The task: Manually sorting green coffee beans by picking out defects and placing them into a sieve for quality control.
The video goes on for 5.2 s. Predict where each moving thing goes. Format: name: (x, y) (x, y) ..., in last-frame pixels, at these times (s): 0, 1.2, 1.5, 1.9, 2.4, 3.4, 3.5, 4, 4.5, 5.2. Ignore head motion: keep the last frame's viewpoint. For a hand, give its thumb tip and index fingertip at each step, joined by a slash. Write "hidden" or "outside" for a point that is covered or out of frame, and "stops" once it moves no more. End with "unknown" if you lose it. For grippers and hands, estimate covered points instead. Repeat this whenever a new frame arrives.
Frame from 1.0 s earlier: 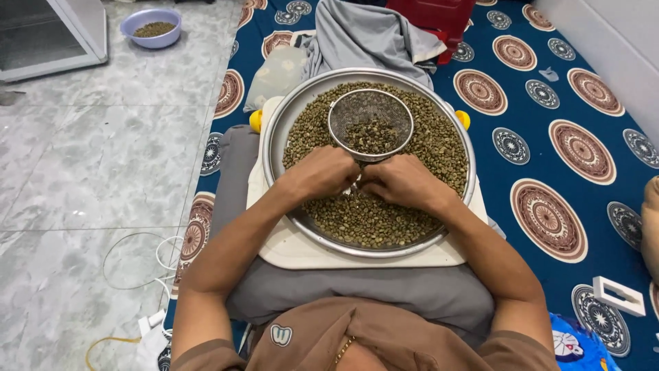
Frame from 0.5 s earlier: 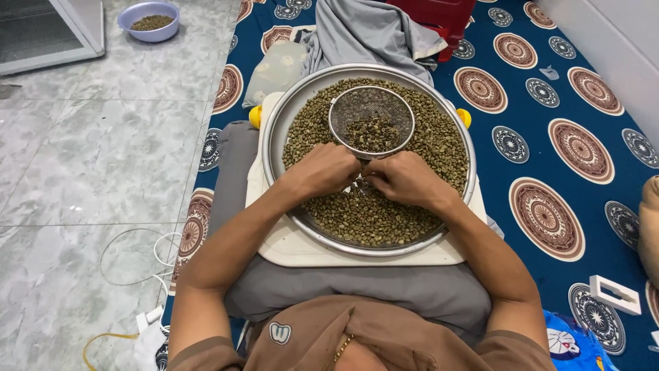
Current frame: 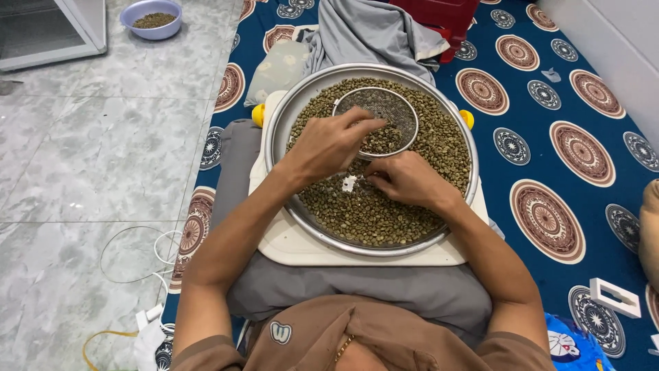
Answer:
left hand: (360, 128)/(380, 122) (358, 128)/(361, 126) (352, 145)/(354, 146) (358, 197)/(364, 190) (346, 178)/(347, 179) (348, 176)/(353, 175) (351, 172)/(354, 173) (349, 180)/(352, 181) (349, 181)/(349, 182) (342, 186)/(346, 185)
right hand: (374, 181)/(372, 176) (360, 191)/(359, 189) (360, 192)/(361, 190) (375, 158)/(372, 147) (376, 193)/(376, 190) (374, 192)/(377, 191) (371, 193)/(375, 190) (383, 137)/(381, 126) (377, 192)/(374, 189) (379, 195)/(381, 190)

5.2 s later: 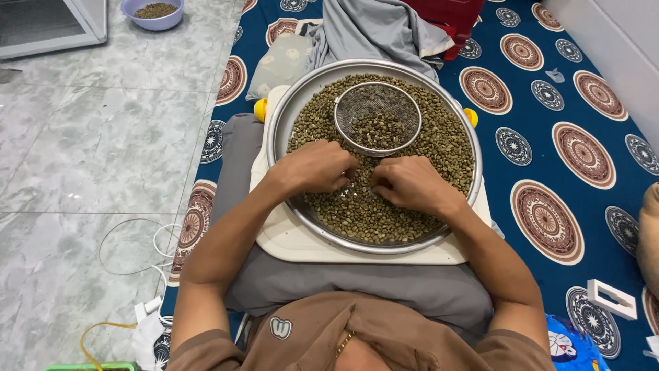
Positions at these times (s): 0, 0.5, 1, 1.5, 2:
right hand: (380, 190)/(382, 185) (393, 133)/(393, 129) (368, 191)/(367, 189) (379, 178)/(377, 175) (376, 178)/(374, 175)

